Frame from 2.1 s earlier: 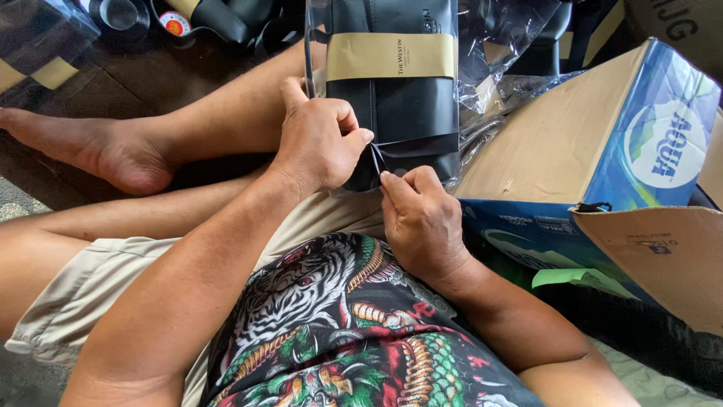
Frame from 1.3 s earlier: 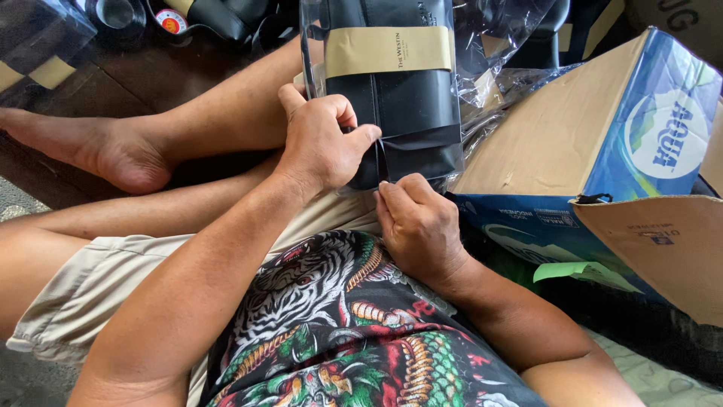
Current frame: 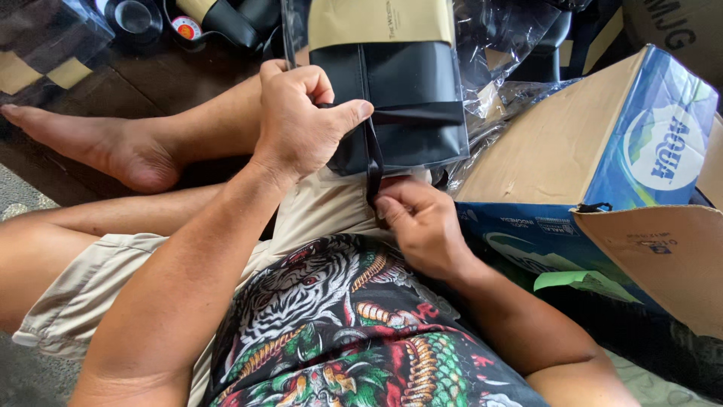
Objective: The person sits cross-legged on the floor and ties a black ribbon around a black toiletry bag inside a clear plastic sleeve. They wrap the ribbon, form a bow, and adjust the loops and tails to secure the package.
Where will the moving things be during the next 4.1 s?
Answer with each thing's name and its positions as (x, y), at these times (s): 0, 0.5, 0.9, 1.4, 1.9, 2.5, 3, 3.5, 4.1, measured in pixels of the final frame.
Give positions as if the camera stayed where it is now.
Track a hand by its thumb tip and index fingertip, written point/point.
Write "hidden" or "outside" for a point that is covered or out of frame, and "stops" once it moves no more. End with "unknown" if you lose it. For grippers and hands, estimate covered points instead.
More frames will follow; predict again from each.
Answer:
black toiletry bag in clear plastic sleeve: (382, 62) (404, 13) (456, 3) (421, 111) (402, 126) (373, 110) (379, 75) (376, 77) (374, 84)
black satin ribbon: (371, 127) (370, 87) (375, 105) (369, 178) (341, 207) (357, 165) (363, 24) (366, 121) (357, 147)
left hand: (366, 106)/(316, 114) (360, 57)/(280, 79) (353, 84)/(232, 93) (335, 182)/(239, 161) (315, 198)/(250, 170) (350, 166)/(312, 158) (370, 146)/(332, 147) (354, 142)/(333, 143) (360, 145)/(350, 142)
right hand: (381, 200)/(378, 206) (377, 203)/(377, 187) (382, 190)/(392, 123) (389, 105)/(397, 57) outside outside (389, 79)/outside (353, 190)/(360, 165) (353, 195)/(354, 187)

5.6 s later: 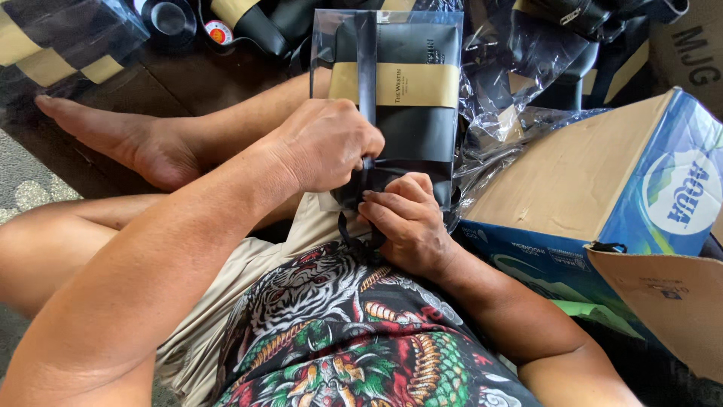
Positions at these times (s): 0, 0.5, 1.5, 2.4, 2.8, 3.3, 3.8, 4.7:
black toiletry bag in clear plastic sleeve: (391, 110) (391, 108) (388, 106) (383, 95) stops
black satin ribbon: (367, 164) (367, 167) (370, 149) (363, 124) (363, 121) (360, 119) (363, 122) (360, 125)
left hand: (365, 160)/(359, 165) (359, 164)/(370, 165) (356, 154)/(349, 164) (354, 140)/(359, 146) (357, 137)/(356, 147) (355, 137)/(353, 147) stops
right hand: (357, 213)/(361, 211) (352, 216)/(353, 211) (391, 150)/(374, 158) (369, 144)/(372, 148) (370, 145)/(369, 151) (363, 147)/(358, 147) (378, 128)/(365, 120) (366, 134)/(357, 120)

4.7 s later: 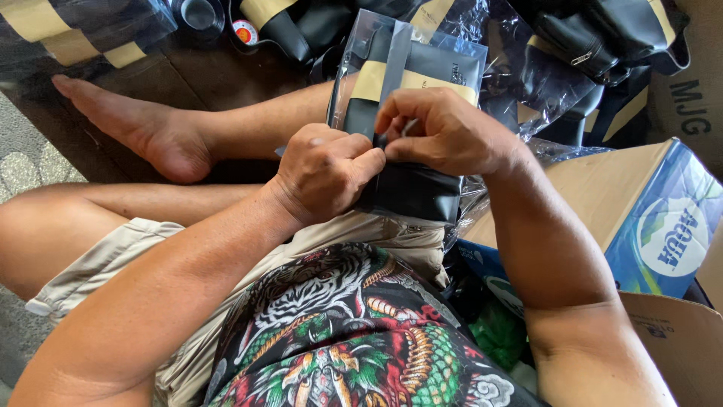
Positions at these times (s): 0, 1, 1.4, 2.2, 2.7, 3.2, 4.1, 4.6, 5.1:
black satin ribbon: (381, 141) (380, 154) (375, 166) (356, 162) (345, 156) (348, 149) (356, 135) (354, 136) (361, 135)
left hand: (373, 152)/(371, 165) (362, 158)/(363, 169) (358, 169)/(359, 176) (346, 155)/(343, 155) (332, 157)/(331, 155) (338, 140)/(325, 151) (347, 124)/(332, 135) (348, 139)/(347, 148) (344, 137)/(350, 143)
right hand: (386, 150)/(378, 135) (410, 149)/(394, 148) (408, 156)/(400, 161) (390, 168)/(381, 168) (384, 157)/(358, 159) (396, 164)/(357, 153) (402, 157)/(357, 132) (399, 160)/(350, 139) (460, 110)/(466, 105)

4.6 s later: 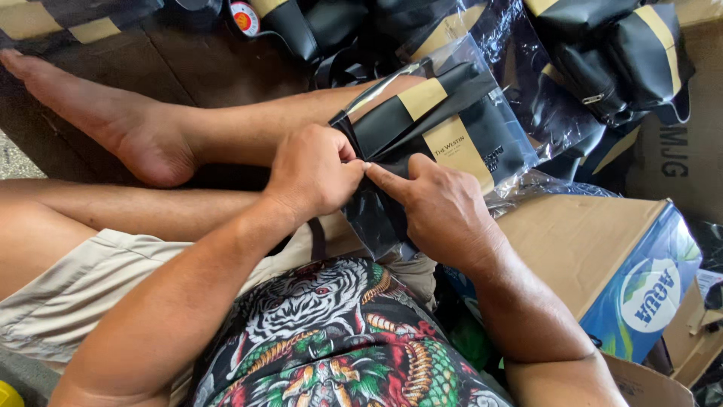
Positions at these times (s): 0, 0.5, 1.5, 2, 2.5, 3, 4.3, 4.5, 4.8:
black toiletry bag in clear plastic sleeve: (429, 141) (420, 147) (410, 166) (409, 165) (410, 166) (409, 167) (412, 169) stops
black satin ribbon: (365, 162) (372, 161) (375, 153) (363, 144) (370, 145) (368, 142) (367, 144) (372, 134) (368, 120)
left hand: (357, 163)/(354, 172) (352, 159)/(357, 166) (357, 136)/(349, 142) (353, 138)/(334, 133) (338, 164)/(374, 151) (354, 141)/(372, 137) (362, 133)/(375, 133) (362, 134)/(373, 135) (367, 132)/(370, 129)
right hand: (411, 195)/(361, 166) (481, 152)/(489, 148) (419, 218)/(432, 166) (390, 166)/(361, 143) (395, 161)/(371, 154) (402, 164)/(370, 153) (380, 150)/(370, 135) (387, 132)/(379, 125) (386, 114)/(394, 125)

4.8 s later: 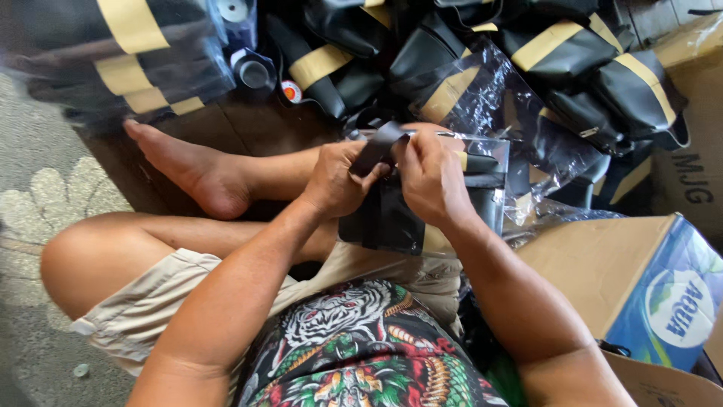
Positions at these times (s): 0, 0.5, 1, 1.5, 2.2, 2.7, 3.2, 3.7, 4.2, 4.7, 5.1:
black satin ribbon: (384, 153) (385, 157) (386, 164) (389, 165) (386, 165) (392, 167) (385, 173) (384, 170) (381, 162) (381, 172) (380, 186)
left hand: (385, 164)/(386, 161) (386, 163)/(386, 162) (385, 163)/(384, 164) (384, 166)/(385, 166) (386, 170)/(381, 167) (378, 169)/(366, 172) (366, 170)/(357, 173) (356, 165)/(347, 169) (355, 146)/(317, 89) (365, 152)/(364, 124) (375, 162)/(378, 139)
right hand: (397, 146)/(404, 154) (393, 168)/(383, 153) (392, 178)/(395, 166) (403, 168)/(387, 173) (400, 176)/(382, 154) (423, 168)/(409, 162) (440, 173)/(430, 160) (467, 174)/(450, 171) (447, 210)/(445, 209) (387, 171)/(399, 168) (381, 195)/(387, 193)

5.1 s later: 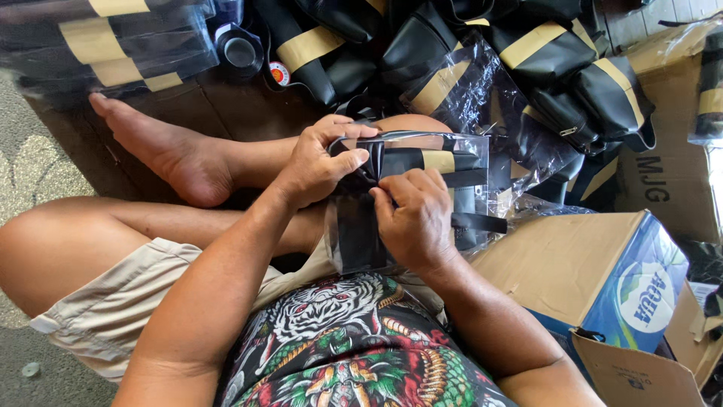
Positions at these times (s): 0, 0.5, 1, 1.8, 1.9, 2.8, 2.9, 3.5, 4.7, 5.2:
black toiletry bag in clear plastic sleeve: (409, 198) (405, 203) (403, 203) (397, 203) (400, 207) (395, 208) (398, 209) (405, 217) (407, 232) (387, 234)
black satin ribbon: (373, 179) (363, 189) (369, 195) (359, 193) (362, 195) (359, 196) (362, 205) (365, 212) (360, 213) (357, 217)
left hand: (368, 154)/(371, 130) (355, 160)/(357, 144) (348, 155)/(355, 140) (335, 150)/(342, 142) (339, 151)/(344, 144) (337, 178)/(325, 147) (338, 173)/(323, 153) (343, 176)/(348, 152) (355, 187)/(364, 162) (341, 185)/(350, 171)
right hand: (374, 188)/(380, 186) (371, 191)/(372, 195) (423, 145)/(422, 124) (482, 174)/(463, 164) (475, 172)/(462, 156) (468, 188)/(481, 174) (408, 211)/(410, 200) (371, 217)/(369, 214) (371, 227)/(365, 224) (470, 189)/(474, 182)

